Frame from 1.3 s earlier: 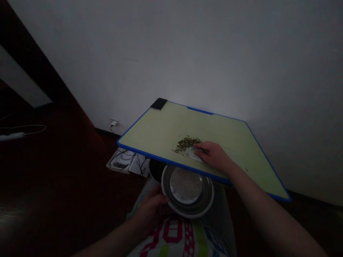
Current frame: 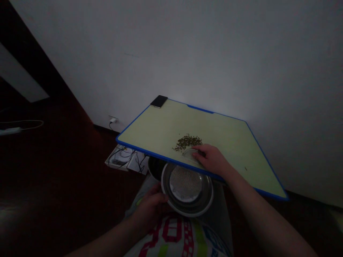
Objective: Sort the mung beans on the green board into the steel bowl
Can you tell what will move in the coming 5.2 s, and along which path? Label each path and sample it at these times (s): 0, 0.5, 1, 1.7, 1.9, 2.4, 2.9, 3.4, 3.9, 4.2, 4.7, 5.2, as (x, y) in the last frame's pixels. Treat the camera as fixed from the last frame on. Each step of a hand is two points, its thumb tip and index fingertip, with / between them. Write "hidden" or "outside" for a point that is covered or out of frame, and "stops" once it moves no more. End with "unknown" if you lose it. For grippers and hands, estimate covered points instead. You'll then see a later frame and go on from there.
clear plastic scraper: (189, 153) (188, 157) (194, 156) (189, 163) (196, 159) (193, 154) (191, 152) (192, 152) (194, 150) stops
right hand: (194, 153)/(190, 148) (193, 156)/(187, 152) (199, 155)/(195, 151) (193, 162)/(188, 158) (201, 159)/(197, 155) (200, 154)/(196, 150) (197, 153)/(193, 149) (198, 153)/(193, 148) (200, 150)/(196, 146) stops

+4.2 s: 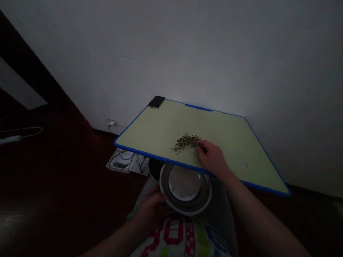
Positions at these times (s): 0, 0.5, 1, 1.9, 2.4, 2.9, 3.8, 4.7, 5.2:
clear plastic scraper: (194, 148) (193, 147) (193, 148) (190, 147) (190, 148) (189, 150) (190, 148) (188, 147) (186, 148)
right hand: (198, 148)/(195, 144) (197, 147)/(193, 144) (197, 147)/(193, 143) (195, 146)/(190, 143) (195, 146)/(190, 143) (194, 149)/(189, 146) (195, 147)/(190, 144) (192, 145)/(187, 143) (191, 146)/(185, 144)

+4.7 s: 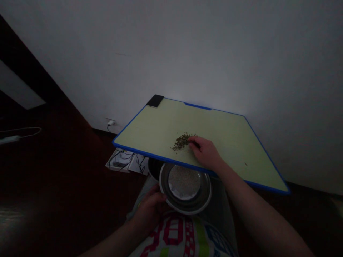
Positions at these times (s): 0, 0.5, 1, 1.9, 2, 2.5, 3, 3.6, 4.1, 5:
clear plastic scraper: (187, 146) (185, 147) (183, 148) (185, 153) (186, 152) (182, 151) (183, 149) stops
right hand: (191, 145)/(186, 142) (190, 146)/(184, 143) (187, 146)/(181, 144) (192, 149)/(187, 147) (193, 149)/(187, 147) (188, 148)/(182, 148) (189, 146)/(183, 145) (190, 146)/(184, 144) stops

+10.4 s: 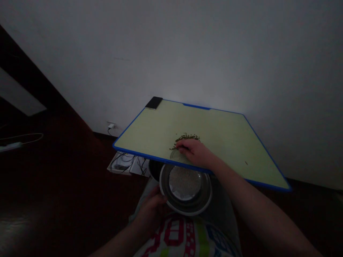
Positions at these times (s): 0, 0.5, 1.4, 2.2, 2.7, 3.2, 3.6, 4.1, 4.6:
steel bowl with white rice: (185, 187) (185, 187) (186, 187) (202, 192) (219, 192) stops
steel bowl with mung beans: (156, 171) (156, 171) (156, 171) (156, 171) (156, 171) (156, 171) (156, 171) (166, 172) (166, 178)
clear plastic scraper: (176, 153) (180, 156) (178, 156) (215, 164) (216, 163) (217, 161) (218, 160) (225, 159) (211, 140)
left hand: (168, 199)/(172, 182) (168, 199)/(171, 183) (168, 199)/(170, 182) (179, 197)/(182, 185) (202, 190)/(203, 184) unknown
right hand: (180, 149)/(174, 150) (185, 152)/(180, 151) (182, 153)/(177, 151) (219, 161)/(215, 158) (220, 160)/(217, 157) (222, 159)/(219, 156) (223, 159)/(220, 156) (230, 158)/(227, 155) (215, 140)/(213, 137)

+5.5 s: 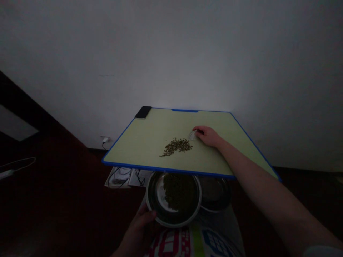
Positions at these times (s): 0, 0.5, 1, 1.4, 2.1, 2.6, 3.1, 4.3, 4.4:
clear plastic scraper: (192, 135) (192, 137) (192, 138) (193, 140) (198, 144) (196, 140) (198, 144) stops
left hand: (158, 212)/(158, 190) (158, 210)/(160, 190) (158, 212)/(162, 194) (157, 210)/(161, 191) (159, 210)/(162, 197) (159, 210)/(162, 194) (159, 209)/(162, 196) (158, 209)/(162, 192) (158, 209)/(162, 191)
right hand: (196, 133)/(192, 131) (197, 136)/(192, 134) (196, 136)/(191, 133) (196, 138)/(191, 136) (203, 143)/(198, 140) (201, 138)/(197, 136) (202, 142)/(198, 140) stops

